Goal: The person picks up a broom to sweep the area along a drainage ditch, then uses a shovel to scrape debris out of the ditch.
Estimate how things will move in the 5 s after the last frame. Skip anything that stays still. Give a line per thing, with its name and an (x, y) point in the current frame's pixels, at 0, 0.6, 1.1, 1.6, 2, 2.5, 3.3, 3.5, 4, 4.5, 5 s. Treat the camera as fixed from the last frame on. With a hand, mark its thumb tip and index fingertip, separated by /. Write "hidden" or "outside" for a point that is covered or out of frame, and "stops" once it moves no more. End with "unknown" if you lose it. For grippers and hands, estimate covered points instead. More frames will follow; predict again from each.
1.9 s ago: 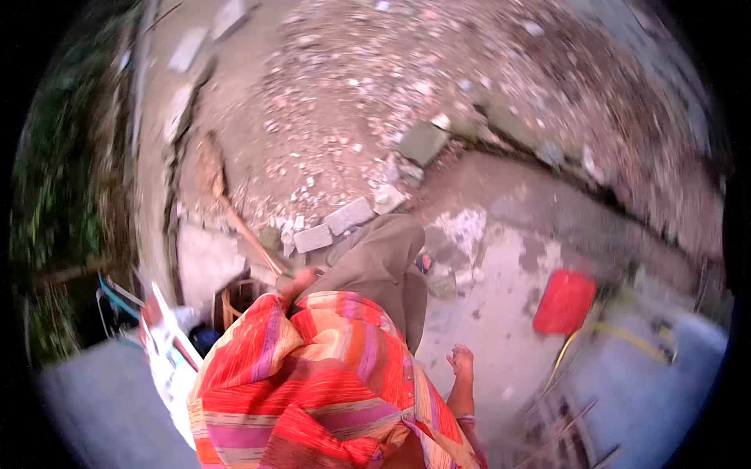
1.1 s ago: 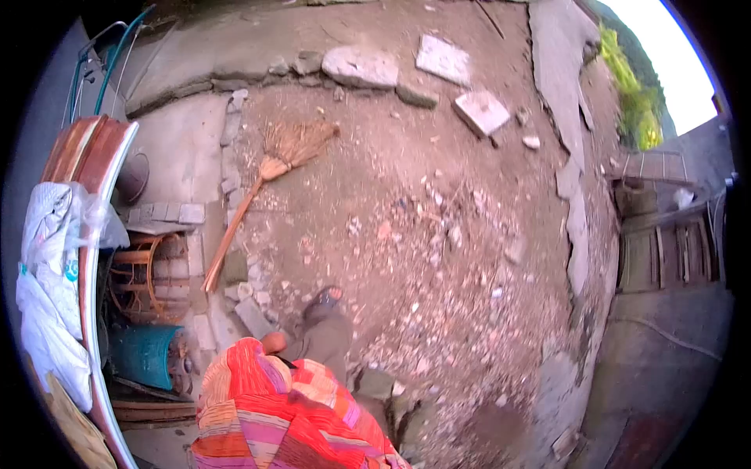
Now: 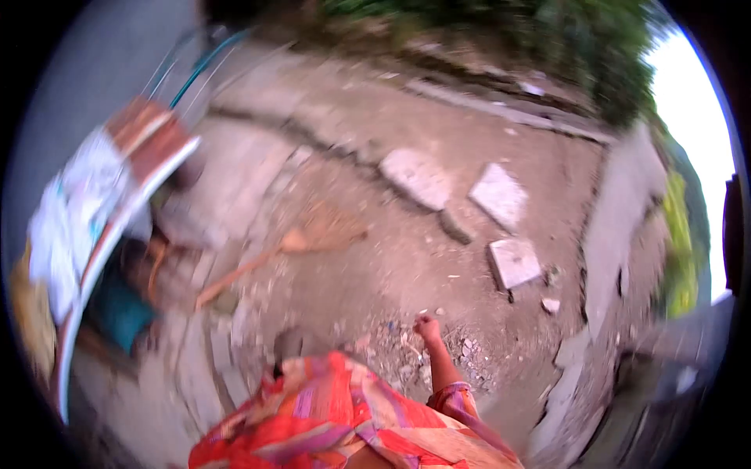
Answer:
straw broom: (279, 247) (279, 247) (279, 243) (282, 247) (283, 238) (289, 237) (327, 261) (361, 280) (394, 243) (366, 155) (337, 161)
thin twig: hidden hidden hidden (290, 264) (277, 268) (290, 279) (398, 340) (447, 334) hidden hidden hidden
left hand: (274, 360)/(274, 359) (248, 288)/(248, 290) (247, 257)/(246, 252) (255, 258)/(254, 255) (255, 252)/(255, 249) (264, 251)/(263, 249) (289, 298)/(287, 296) (318, 314)/(318, 318) (355, 280)/(351, 282) (346, 166)/(341, 173) (324, 175)/(324, 184)
right hand: (416, 319)/(416, 318) (383, 354)/(382, 354) (336, 327)/(339, 332) (328, 345)/(330, 345) (284, 276)/(285, 275) (299, 284)/(300, 284) (397, 338)/(397, 336) (432, 340)/(432, 338) (466, 333)/(466, 334) (466, 291)/(465, 294) (448, 253)/(447, 255)

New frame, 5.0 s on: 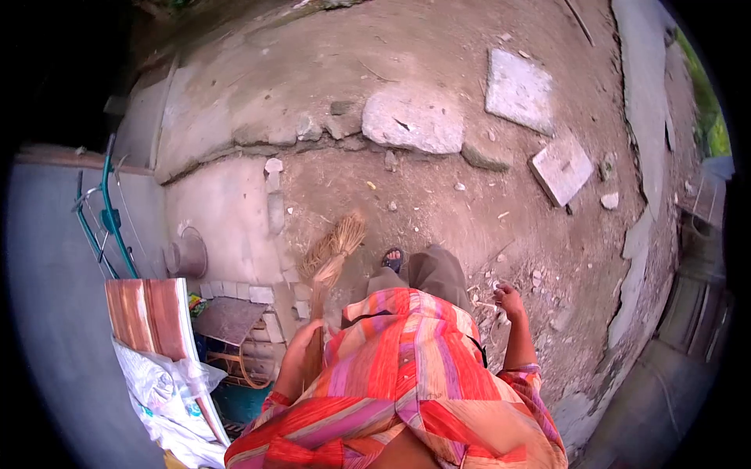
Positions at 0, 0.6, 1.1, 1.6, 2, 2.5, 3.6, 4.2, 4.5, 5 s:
straw broom: (319, 287) (340, 268) (384, 318) (396, 350) (387, 346) (351, 343) (343, 336) (358, 358) (388, 332) (330, 309)
left hand: (320, 320)/(327, 323) (374, 309)/(367, 293) (413, 330)/(417, 324) (414, 342)/(426, 338) (412, 345)/(420, 341) (368, 352)/(380, 341) (379, 331)/(388, 331) (403, 352)/(411, 355) (417, 337)/(422, 337) (280, 280)/(280, 282)
right hand: (497, 292)/(496, 287) (487, 206)/(483, 205) (447, 145)/(445, 146) (383, 188)/(382, 187) (354, 214)/(352, 213) (412, 177)/(410, 175) (371, 119)/(371, 121) (299, 181)/(302, 180) (314, 191)/(319, 189) (361, 171)/(365, 167)

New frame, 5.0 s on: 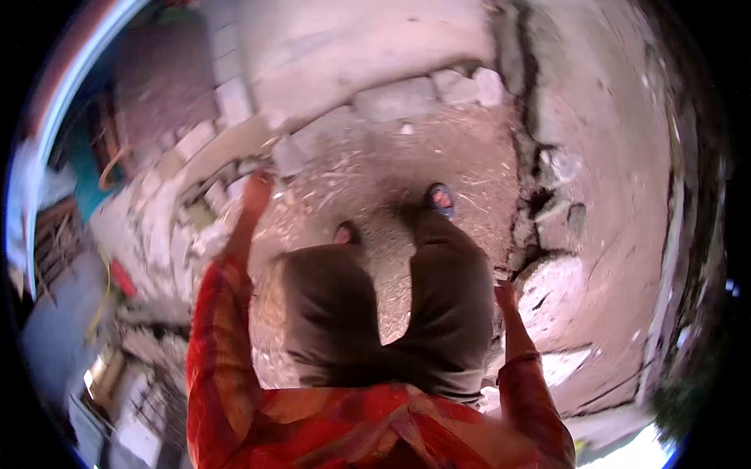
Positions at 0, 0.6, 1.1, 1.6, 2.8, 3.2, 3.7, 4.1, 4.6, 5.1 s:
straw broom: (270, 322) (270, 322) (270, 322) (270, 322) (270, 322) (270, 322) (270, 322) (270, 322) (321, 358) (319, 351)
small gray stone: (494, 276) (494, 274) (495, 232) (514, 105) (502, 92) (501, 94) hidden hidden hidden hidden
left hand: (268, 176)/(265, 173) (448, 101)/(452, 98) (441, 117)/(444, 112) (423, 123)/(425, 117) (424, 130)/(424, 124) (414, 130)/(414, 123) (419, 135)/(418, 131) (284, 196)/(281, 188) (333, 357)/(323, 361) (332, 351)/(317, 358)
right hand: (492, 286)/(497, 284) (483, 274)/(498, 283) (490, 246)/(500, 242) (512, 115)/(525, 108) (509, 102)/(513, 94) (510, 91)/(517, 81) (493, 100)/(508, 93) (493, 85)/(499, 77) (372, 153)/(365, 145) (382, 192)/(375, 184)

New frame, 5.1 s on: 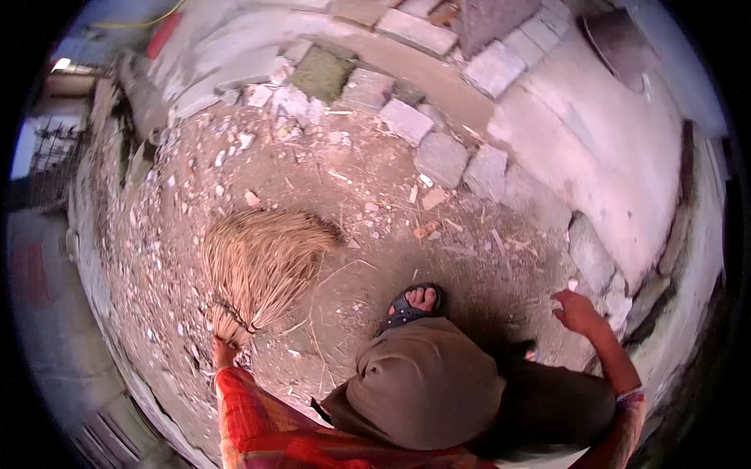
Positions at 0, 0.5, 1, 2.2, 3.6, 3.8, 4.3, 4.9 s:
straw broom: (229, 334) (241, 341) (225, 369) hidden hidden hidden hidden hidden
left hand: (241, 349)/(216, 334) (244, 353)/(230, 338) (233, 378)/(223, 367) unknown
right hand: (558, 313)/(557, 299) (558, 316)/(557, 304) (597, 275)/(596, 265) unknown

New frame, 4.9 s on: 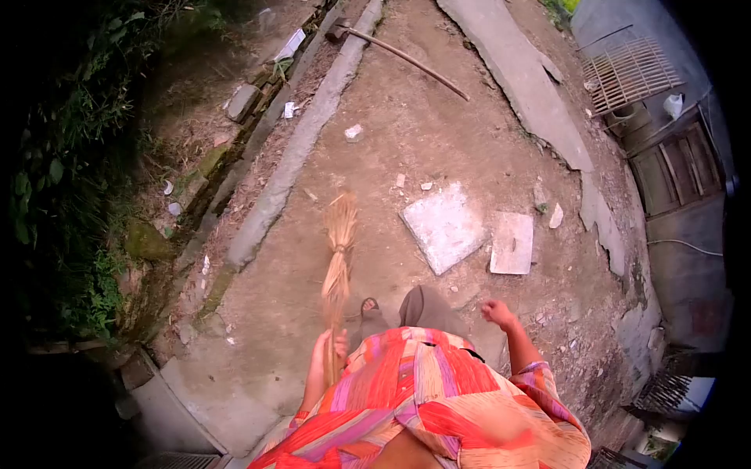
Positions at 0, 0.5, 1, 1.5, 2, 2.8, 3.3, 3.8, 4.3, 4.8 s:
straw broom: (334, 307) (367, 225) (429, 78) (418, 21) outside outside outside outside outside outside
left hand: (327, 333)/(340, 333) (362, 244)/(370, 250) (424, 92)/(436, 96) (412, 26)/(423, 27) outside outside outside outside outside outside
right hand: (483, 310)/(482, 308) (482, 262)/(480, 263) (514, 144)/(512, 145) (509, 123)/(507, 126) (479, 13)/(477, 16) outside outside outside outside outside

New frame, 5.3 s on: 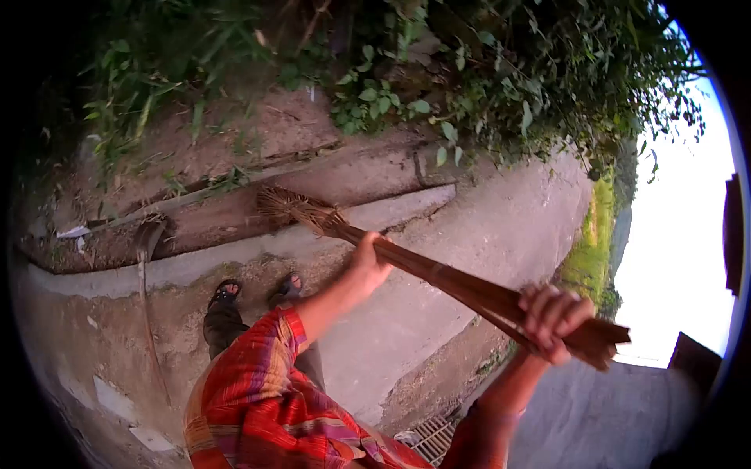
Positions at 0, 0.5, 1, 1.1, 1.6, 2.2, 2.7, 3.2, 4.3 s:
straw broom: (358, 237) (433, 186) (304, 221) (265, 237) (242, 231) (413, 179) (273, 209) (176, 262) (207, 257)
left hand: (380, 233)/(380, 238) (452, 188)/(452, 192) (340, 226)/(341, 231) (298, 236)/(300, 241) (309, 236)/(313, 243) (440, 180)/(446, 184) (336, 190)/(342, 194) (255, 242)/(263, 246) (242, 250)/(245, 254)
right hand: (553, 349)/(565, 327) (544, 265)/(562, 253) (442, 288)/(464, 271) (384, 294)/(402, 272) outside (415, 263)/(409, 247) (296, 345)/(318, 316) outside/(338, 461) (322, 330)/(336, 316)

